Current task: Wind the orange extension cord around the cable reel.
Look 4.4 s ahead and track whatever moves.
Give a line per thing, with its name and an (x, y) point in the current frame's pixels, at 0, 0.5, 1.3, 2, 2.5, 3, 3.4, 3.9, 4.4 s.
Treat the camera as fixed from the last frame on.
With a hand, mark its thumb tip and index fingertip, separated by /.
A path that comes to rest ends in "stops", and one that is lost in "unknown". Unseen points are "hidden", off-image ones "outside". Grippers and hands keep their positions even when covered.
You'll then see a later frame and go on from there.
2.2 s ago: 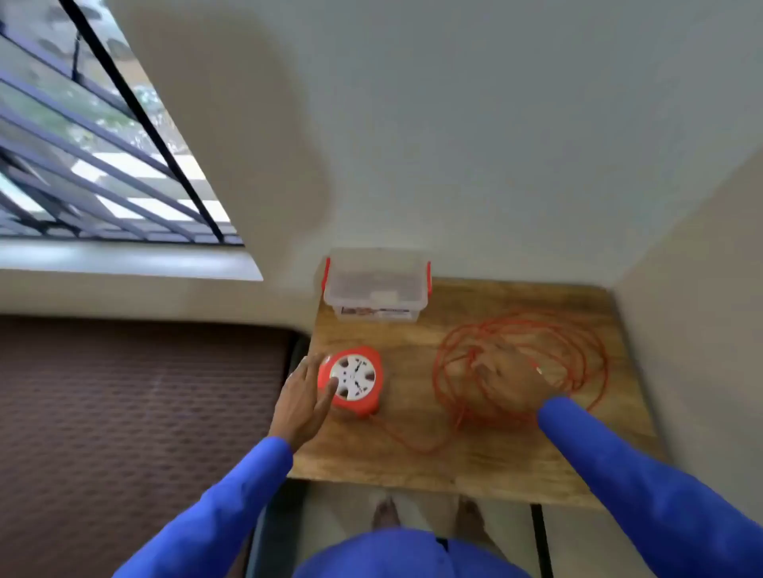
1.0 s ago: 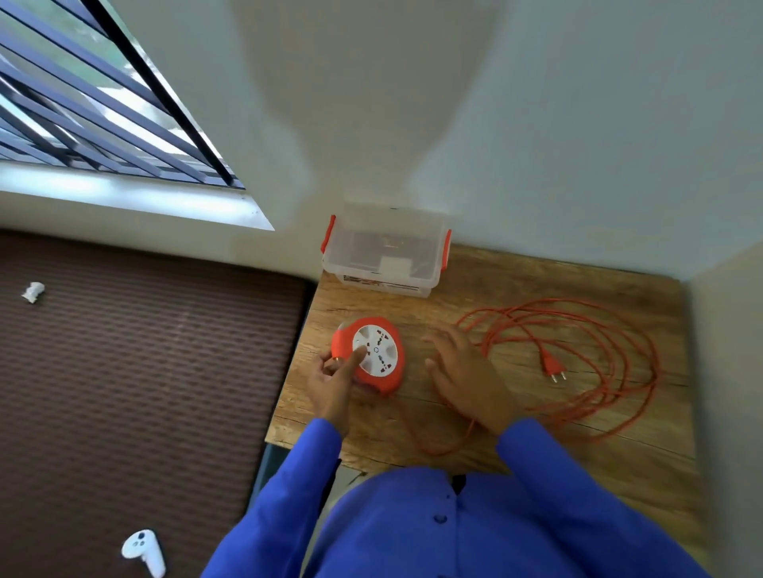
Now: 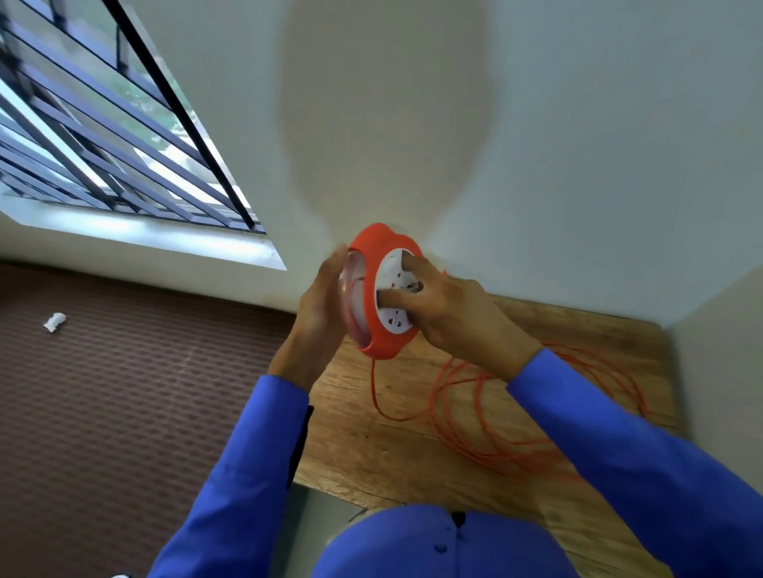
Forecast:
orange and white cable reel: (381, 291) (376, 330) (386, 308) (373, 322) (375, 322) (367, 317) (378, 326) (400, 333) (377, 300)
orange extension cord with plug: (513, 417) (513, 417) (516, 424) (502, 426) (498, 427) (506, 423) (503, 430) (511, 432) (497, 426)
left hand: (345, 244)/(384, 256) (358, 294)/(401, 272) (394, 292)/(410, 269) (369, 291)/(402, 264) (386, 307)/(386, 272) (372, 301)/(394, 269) (364, 292)/(403, 274) (392, 292)/(431, 288) (376, 287)/(394, 261)
right hand: (414, 321)/(381, 298) (405, 342)/(361, 317) (415, 293)/(392, 330) (386, 314)/(388, 279) (381, 326)/(387, 275) (398, 286)/(395, 345) (449, 355)/(401, 339) (415, 354)/(394, 306) (409, 289)/(403, 332)

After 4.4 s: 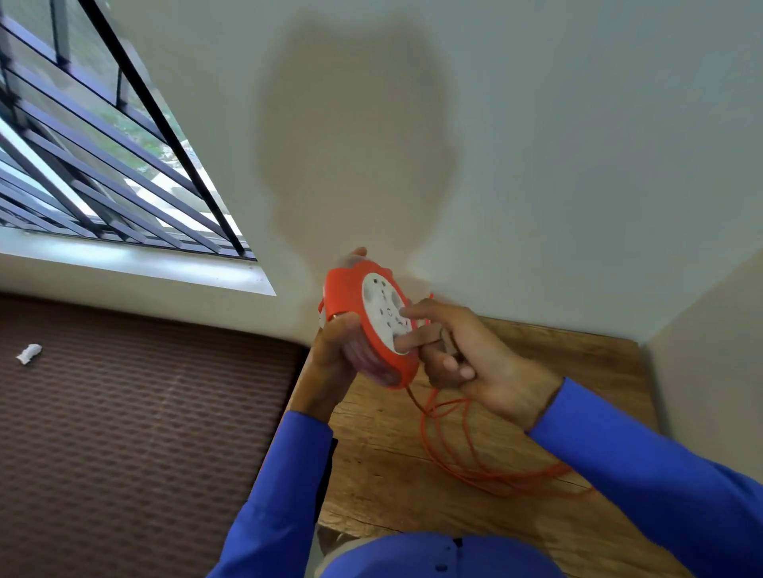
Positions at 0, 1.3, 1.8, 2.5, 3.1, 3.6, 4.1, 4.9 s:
orange and white cable reel: (371, 322) (384, 319) (386, 342) (389, 316) (393, 350) (405, 338) (398, 351) (399, 316)
left hand: (371, 308)/(386, 284) (409, 323)/(424, 314) (385, 314)/(409, 295) (402, 335)/(394, 306) (394, 321)/(417, 300) (426, 351)/(405, 282) (418, 336)/(417, 305) (428, 332)/(400, 245)
right hand: (401, 310)/(396, 351) (397, 313)/(397, 337) (406, 355)/(376, 324) (406, 306)/(389, 329) (418, 361)/(384, 319) (418, 303)/(416, 357) (417, 361)/(396, 357) (426, 307)/(411, 350)

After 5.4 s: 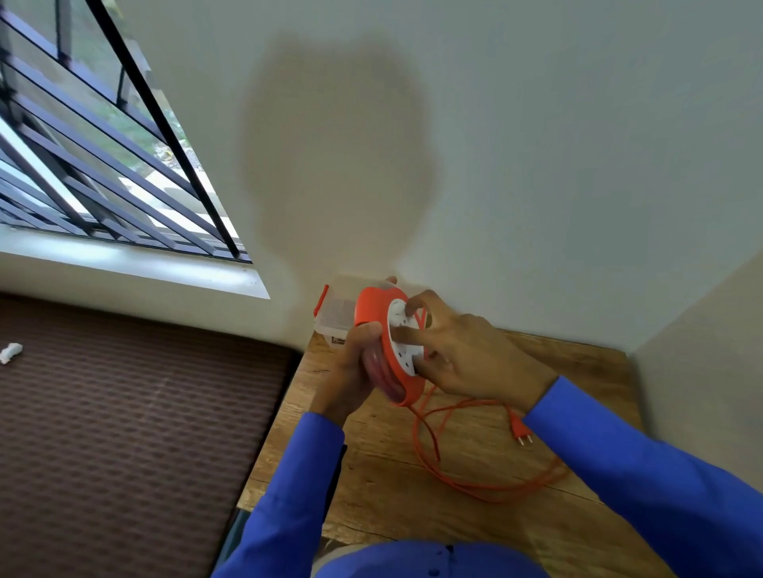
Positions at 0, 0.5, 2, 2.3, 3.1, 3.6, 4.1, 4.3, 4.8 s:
orange and white cable reel: (391, 344) (405, 342) (393, 322) (391, 344) (400, 328) (389, 342) (401, 350) (413, 333) (382, 314)
orange extension cord with plug: (483, 450) (485, 446) (480, 449) (473, 444) (456, 443) (463, 439) (427, 452) (403, 403) (436, 422)
left hand: (402, 323)/(415, 302) (425, 341)/(404, 303) (414, 333)/(387, 266) (398, 318)/(413, 304) (423, 344)/(398, 270) (379, 301)/(419, 307) (404, 314)/(435, 318) (435, 344)/(414, 275) (366, 268)/(411, 276)
right hand: (413, 358)/(385, 331) (409, 301)/(429, 343) (416, 323)/(418, 345) (411, 349)/(387, 335) (423, 318)/(424, 350) (434, 358)/(402, 359) (402, 354)/(403, 322) (423, 303)/(428, 350) (416, 348)/(395, 339)

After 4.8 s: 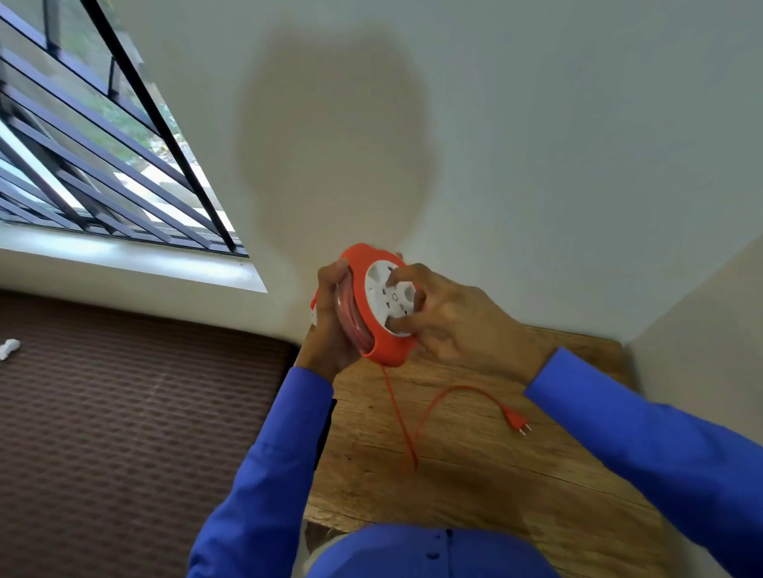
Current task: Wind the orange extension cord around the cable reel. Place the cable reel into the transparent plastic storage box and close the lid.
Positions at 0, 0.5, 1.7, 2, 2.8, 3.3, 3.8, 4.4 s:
orange and white cable reel: (377, 304) (398, 328) (394, 353) (399, 342) (431, 361) (446, 407) stops
orange extension cord with plug: (432, 411) (429, 427) (379, 470) (398, 428) (482, 389) (480, 364) (470, 354) (459, 342)
transparent plastic box lid: (353, 294) (353, 294) (353, 294) (353, 294) (353, 294) (353, 294) (353, 294) (312, 196)
left hand: (360, 259)/(406, 267) (385, 280)/(425, 291) (382, 297)/(421, 318) (401, 304)/(431, 313) (403, 320)/(396, 287) (360, 343)/(359, 332) (332, 336)/(332, 333) (319, 290)/(314, 298)
right hand: (411, 338)/(391, 330) (401, 339)/(396, 294) (436, 372)/(402, 360) (413, 361)/(396, 321) (416, 353)/(433, 357) (451, 414)/(451, 398) (438, 314)/(431, 326) (430, 308)/(419, 313)

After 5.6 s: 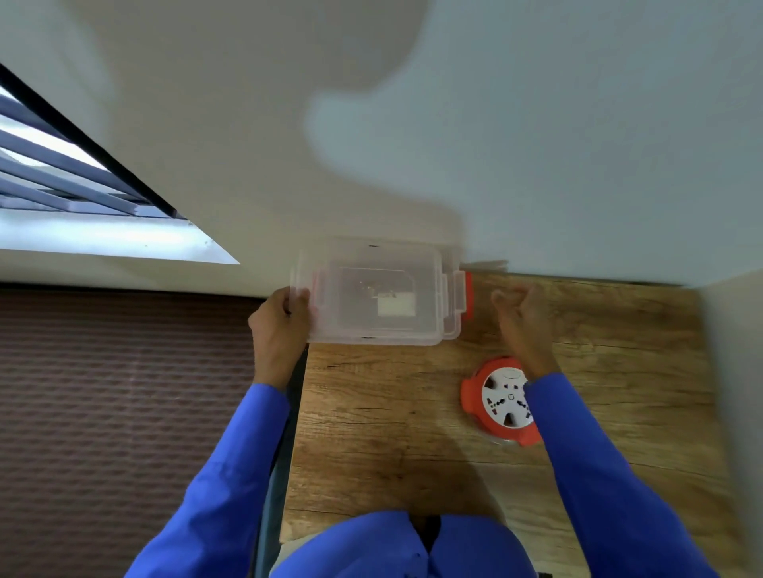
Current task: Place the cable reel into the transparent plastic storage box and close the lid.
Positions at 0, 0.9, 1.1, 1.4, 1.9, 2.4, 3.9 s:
orange and white cable reel: (503, 399) (482, 417) (430, 352) (387, 285) (376, 298) (384, 296) (384, 296)
orange extension cord with plug: hidden (542, 368) (504, 303) (454, 263) (431, 275) (439, 270) (439, 270)
transparent plastic box lid: (372, 292) (284, 394) (275, 381) (260, 363) (321, 309) (390, 291) (393, 288)
left hand: (300, 290)/(307, 308) (224, 429)/(246, 414) (218, 422)/(240, 405) (189, 404)/(214, 391) (257, 326)/(272, 324) (317, 279)/(323, 279) (321, 286)/(331, 292)
right hand: (492, 292)/(506, 288) (494, 417)/(505, 388) (449, 352)/(457, 332) (400, 293)/(412, 278) (396, 307)/(406, 306) (462, 293)/(460, 291) (453, 294)/(452, 290)

